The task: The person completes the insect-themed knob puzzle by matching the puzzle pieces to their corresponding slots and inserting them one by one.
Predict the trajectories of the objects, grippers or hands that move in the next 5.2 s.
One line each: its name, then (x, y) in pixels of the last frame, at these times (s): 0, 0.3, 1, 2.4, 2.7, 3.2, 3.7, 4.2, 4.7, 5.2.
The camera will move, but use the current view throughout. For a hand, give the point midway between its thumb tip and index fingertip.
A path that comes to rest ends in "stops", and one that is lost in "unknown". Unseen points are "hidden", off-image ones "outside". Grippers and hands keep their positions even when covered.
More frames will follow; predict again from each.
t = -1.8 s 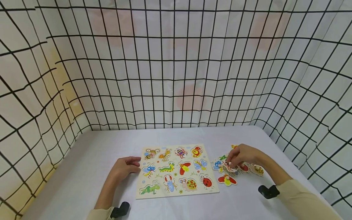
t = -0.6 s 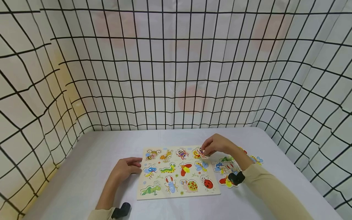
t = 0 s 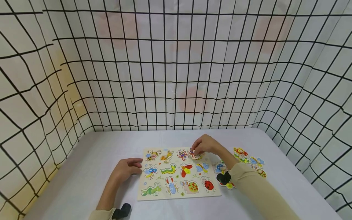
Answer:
red and white spider puzzle piece: (193, 154) (186, 155) stops
right hand: (195, 151) (191, 153) (186, 154) (184, 154) (184, 154) (184, 154) (184, 154) (184, 154) (185, 152) (196, 148)

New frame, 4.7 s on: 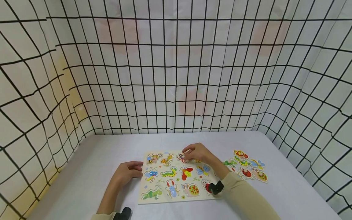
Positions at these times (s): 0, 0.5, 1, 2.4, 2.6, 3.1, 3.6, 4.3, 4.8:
right hand: (186, 155) (197, 151) (213, 146) (242, 147) (243, 149) (243, 152) stops

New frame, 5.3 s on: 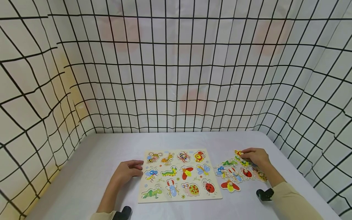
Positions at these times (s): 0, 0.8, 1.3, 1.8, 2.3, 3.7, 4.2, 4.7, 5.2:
yellow and red bug puzzle piece: (240, 154) (240, 154) (240, 153) (238, 151) (229, 150) (205, 156) (201, 156) stops
right hand: (244, 153) (244, 153) (244, 152) (242, 150) (233, 149) (209, 154) (205, 155) stops

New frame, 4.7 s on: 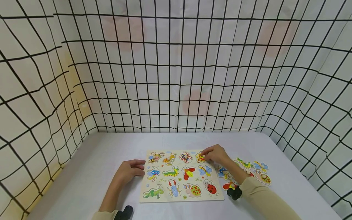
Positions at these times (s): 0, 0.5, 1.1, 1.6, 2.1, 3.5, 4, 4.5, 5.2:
right hand: (206, 156) (205, 156) (204, 156) (204, 156) (204, 156) (215, 160) (221, 166) (224, 172) (225, 173)

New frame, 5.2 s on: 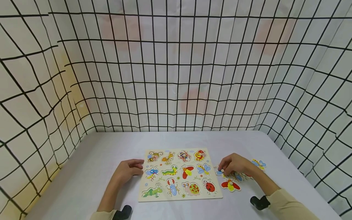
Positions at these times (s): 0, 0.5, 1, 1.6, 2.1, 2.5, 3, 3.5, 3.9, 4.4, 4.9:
blue fly puzzle piece: (221, 171) (220, 171) (220, 171) (220, 171) (220, 171) (220, 170) (216, 169) (210, 169) (205, 169) (197, 169) (190, 169)
right hand: (223, 172) (223, 171) (223, 171) (223, 171) (223, 171) (223, 170) (219, 168) (213, 167) (208, 167) (200, 167) (194, 167)

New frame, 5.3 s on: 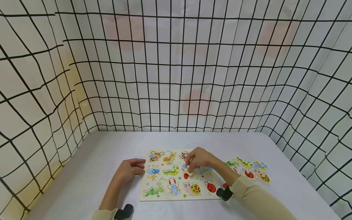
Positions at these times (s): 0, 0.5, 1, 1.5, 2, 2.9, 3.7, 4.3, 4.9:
blue fly puzzle piece: (186, 169) (180, 168) (167, 169) (160, 170) (152, 173) stops
right hand: (190, 168) (182, 168) (171, 169) (164, 170) (157, 172) (154, 174) (155, 174) (155, 173) (165, 167)

